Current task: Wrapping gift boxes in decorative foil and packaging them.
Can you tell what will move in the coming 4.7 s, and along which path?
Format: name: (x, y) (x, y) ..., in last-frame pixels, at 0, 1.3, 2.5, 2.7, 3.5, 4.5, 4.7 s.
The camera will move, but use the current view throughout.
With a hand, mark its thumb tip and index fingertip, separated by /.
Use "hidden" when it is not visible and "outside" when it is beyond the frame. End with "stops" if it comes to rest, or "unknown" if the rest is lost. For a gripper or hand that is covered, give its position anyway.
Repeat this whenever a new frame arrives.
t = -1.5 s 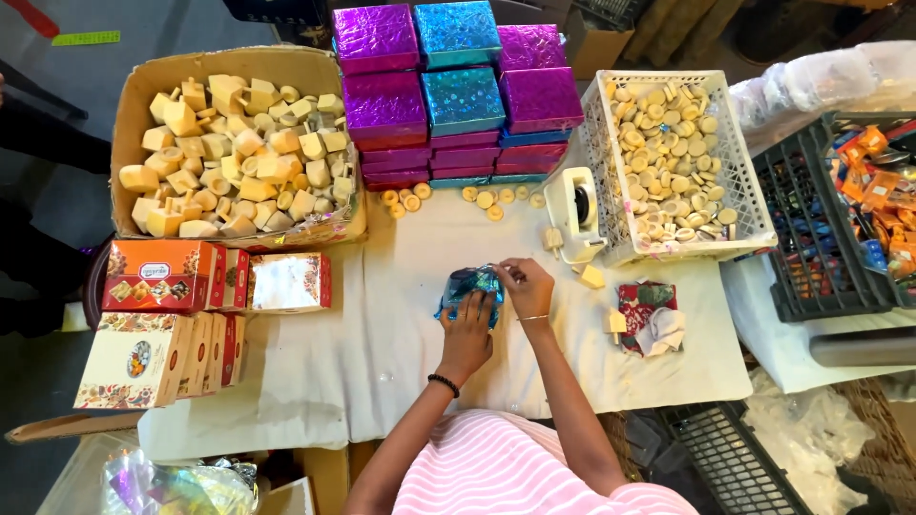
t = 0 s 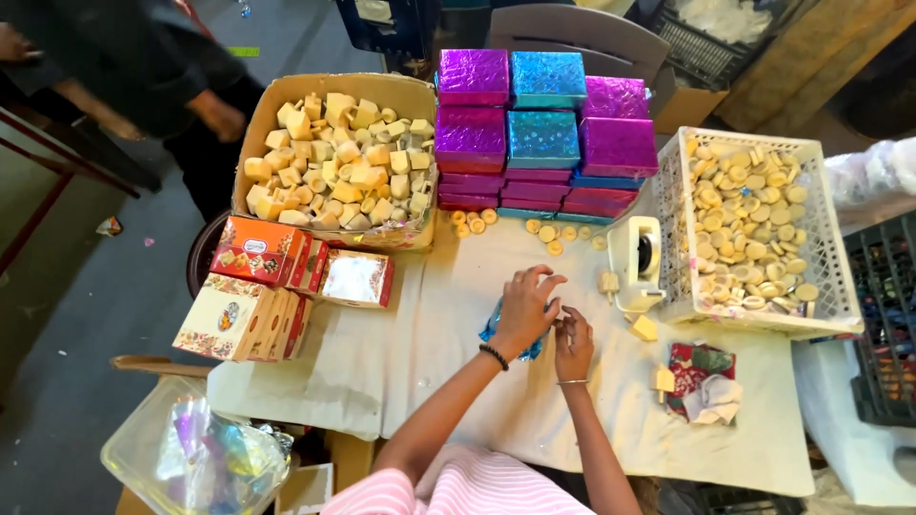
left hand: (555, 301)/(561, 276) (542, 305)/(543, 301) (507, 316)/(504, 299) (503, 305)/(508, 294) (519, 314)/(514, 303) (517, 309)/(524, 302) (516, 309)/(524, 303)
right hand: (562, 325)/(566, 307) (542, 328)/(542, 318) (538, 325)/(539, 311) (538, 328)/(558, 298) (535, 324)/(545, 311) (538, 312)/(546, 310) (540, 314)/(546, 310)

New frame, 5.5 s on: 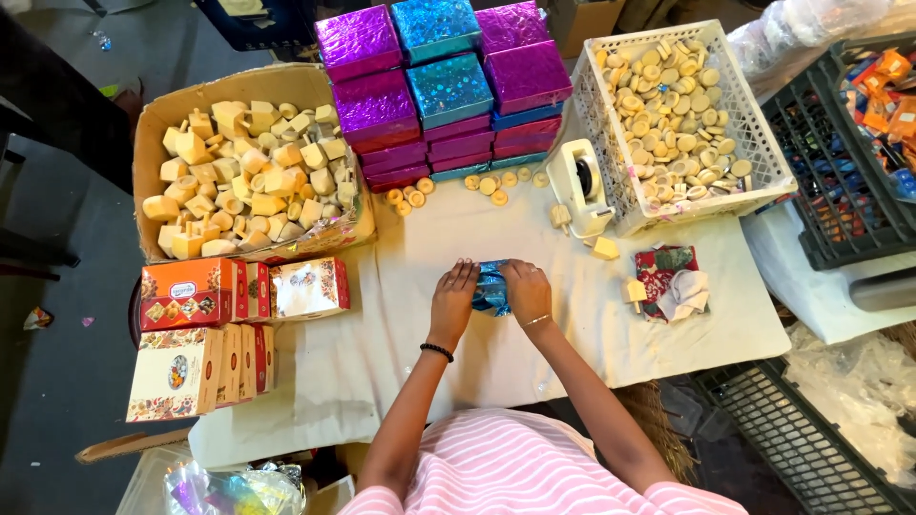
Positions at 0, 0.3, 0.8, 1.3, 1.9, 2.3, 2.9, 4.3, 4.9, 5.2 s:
gift box in shiny blue foil: (490, 286) (492, 282) (494, 287) (496, 287) (495, 288) (492, 286) (491, 288) (453, 278) (476, 264) (499, 276)
left hand: (469, 285)/(475, 264) (473, 285)/(477, 268) (473, 282)/(474, 276) (474, 282)/(477, 280) (477, 274)/(478, 281) (475, 273)/(478, 280) (472, 283)/(476, 282) (432, 288)/(428, 294) (435, 261)/(449, 276) (482, 277)/(463, 272)
right hand: (506, 274)/(500, 267) (532, 264)/(530, 265) (602, 203)/(602, 204) (603, 220)/(602, 225) (603, 230)/(608, 230) (571, 273)/(573, 269) (494, 278)/(505, 240) (514, 311)/(513, 310) (493, 287)/(500, 250) (505, 268)/(519, 265)

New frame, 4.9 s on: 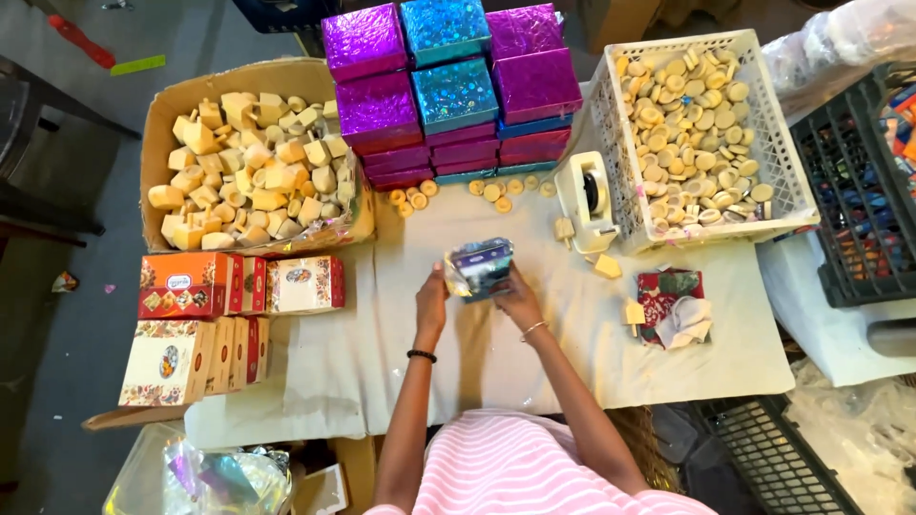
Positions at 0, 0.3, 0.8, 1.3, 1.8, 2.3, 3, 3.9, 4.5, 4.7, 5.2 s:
gift box in shiny blue foil: (479, 270) (501, 286) (506, 277) (505, 280) (504, 277) (503, 279) (501, 278) (504, 272) (499, 290) (494, 302) (483, 312)
left hand: (437, 265)/(451, 280) (483, 286)/(465, 279) (470, 267)/(465, 244) (486, 304)/(471, 255) (493, 294)/(482, 268) (499, 293)/(488, 260) (499, 294)/(489, 264) (491, 272)/(491, 271) (480, 285)/(468, 275) (470, 297)/(460, 291) (463, 317)/(448, 304)
right hand: (495, 295)/(506, 257) (508, 278)/(523, 275) (535, 266)/(534, 241) (538, 270)/(535, 245) (541, 263)/(542, 240) (524, 286)/(524, 279) (515, 267)/(516, 265) (493, 275)/(518, 235) (488, 289)/(517, 257) (483, 300)/(511, 269) (476, 307)/(503, 279)

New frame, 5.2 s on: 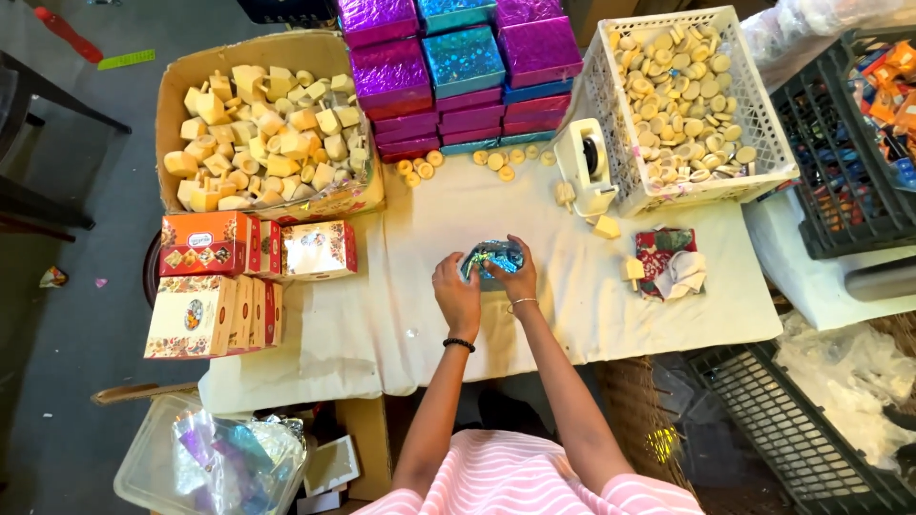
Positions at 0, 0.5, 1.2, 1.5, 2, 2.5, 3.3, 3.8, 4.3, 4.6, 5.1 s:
left hand: (474, 267)/(460, 254) (481, 269)/(480, 264) (487, 269)/(488, 246) (486, 259)/(483, 239) (485, 234)/(482, 242) (487, 243)/(480, 229) (492, 254)/(486, 242) (481, 252)/(481, 243) (482, 263)/(480, 247) (480, 266)/(481, 252) (488, 269)/(485, 252)
right hand: (483, 263)/(508, 236) (486, 267)/(505, 238) (505, 254)/(508, 245) (502, 253)/(503, 239) (503, 249)/(499, 242) (497, 243)/(498, 231) (500, 244)/(495, 238) (501, 249)/(498, 244) (505, 250)/(500, 246) (597, 184)/(609, 175) (610, 182)/(610, 190)

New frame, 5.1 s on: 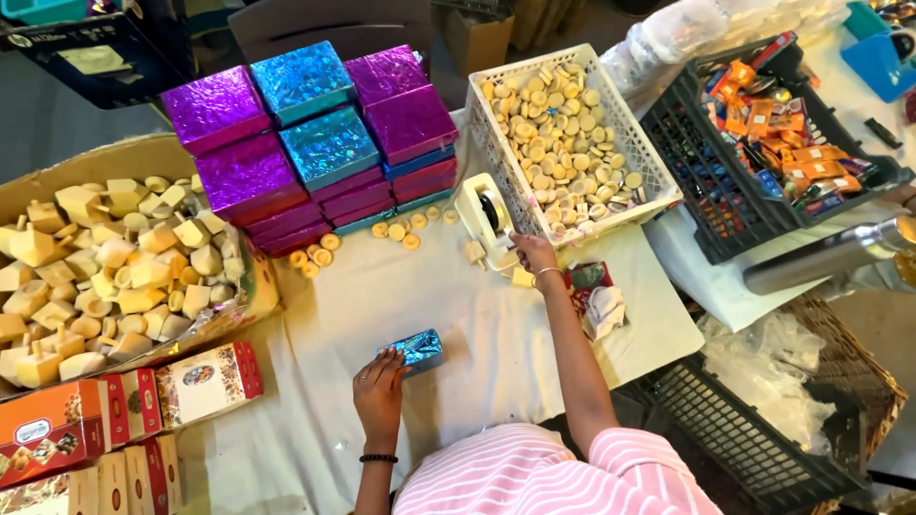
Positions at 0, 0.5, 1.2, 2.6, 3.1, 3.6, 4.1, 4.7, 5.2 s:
gift box in shiny blue foil: (412, 353) (411, 353) (411, 355) (413, 355) (414, 365) (421, 328) (420, 310) stops
left hand: (407, 366)/(399, 350) (406, 367)/(398, 352) (407, 370)/(399, 357) (407, 367)/(399, 355) (410, 383)/(403, 368) (415, 352)/(408, 336) (418, 335)/(409, 321) stops
right hand: (514, 234)/(516, 241) (511, 248)/(512, 252) (512, 246)/(515, 250) (517, 258)/(519, 258) (537, 295)/(542, 290) (526, 310)/(527, 306) (483, 328)/(486, 294) (429, 307)/(437, 264) (418, 313)/(426, 272)

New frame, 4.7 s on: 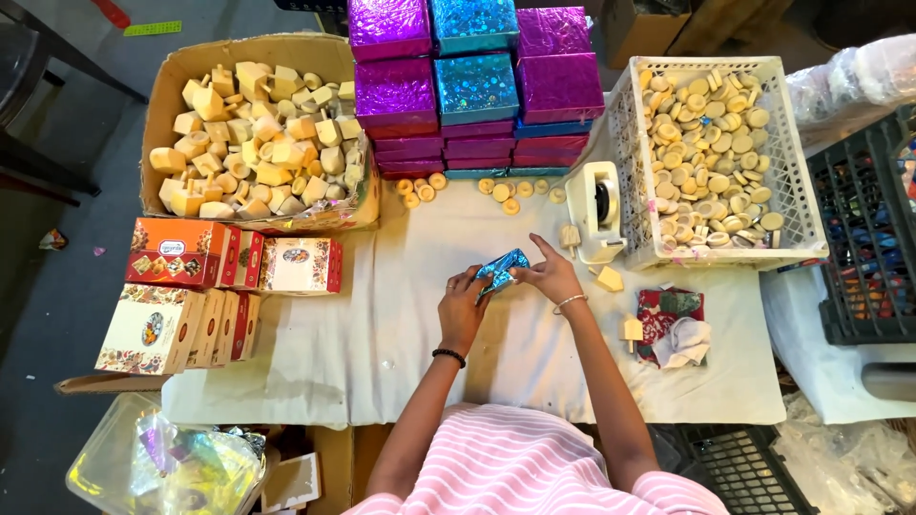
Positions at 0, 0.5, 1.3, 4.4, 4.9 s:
gift box in shiny blue foil: (499, 272) (500, 272) (506, 278) outside outside
left hand: (490, 294)/(490, 277) (491, 293)/(490, 280) (494, 298)/(493, 285) (405, 397)/(399, 410) (308, 330)/(271, 344)
right hand: (512, 271)/(533, 234) (497, 273)/(519, 238) (503, 278)/(526, 255) unknown

